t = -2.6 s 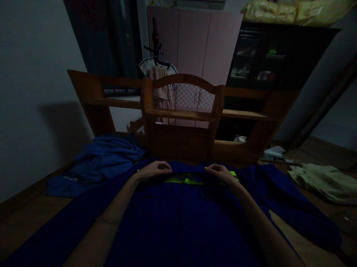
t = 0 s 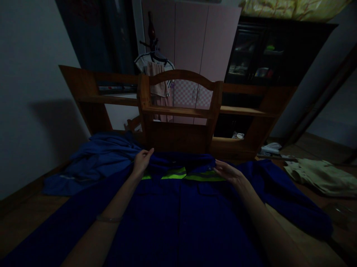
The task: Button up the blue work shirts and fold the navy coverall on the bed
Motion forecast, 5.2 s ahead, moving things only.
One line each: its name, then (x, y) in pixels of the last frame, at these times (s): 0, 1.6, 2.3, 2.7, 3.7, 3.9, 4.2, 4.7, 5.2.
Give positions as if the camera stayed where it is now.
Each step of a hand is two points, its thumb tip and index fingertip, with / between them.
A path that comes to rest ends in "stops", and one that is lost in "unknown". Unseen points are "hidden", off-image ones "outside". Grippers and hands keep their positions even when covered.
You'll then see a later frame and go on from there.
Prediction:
left hand: (154, 149)/(151, 155) (163, 165)/(151, 170) (160, 171)/(163, 165) (163, 153)/(159, 162) (174, 169)/(176, 162) stops
right hand: (213, 162)/(212, 163) (208, 164)/(208, 171) (210, 173)/(207, 167) (217, 160)/(209, 154) (198, 163)/(193, 159) (198, 164)/(194, 163) (197, 164)/(196, 164) stops

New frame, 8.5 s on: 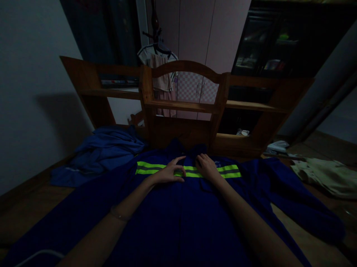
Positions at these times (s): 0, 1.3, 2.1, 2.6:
left hand: (185, 182)/(185, 176) (183, 173)/(184, 168) stops

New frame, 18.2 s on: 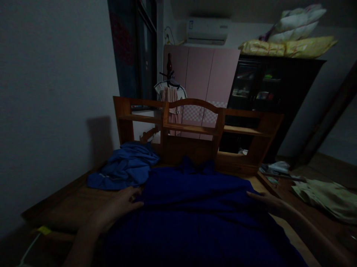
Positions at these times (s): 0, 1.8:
navy coverall with reflective stripes: (194, 215) (197, 208)
left hand: (142, 198)/(143, 194) (160, 185)/(158, 175)

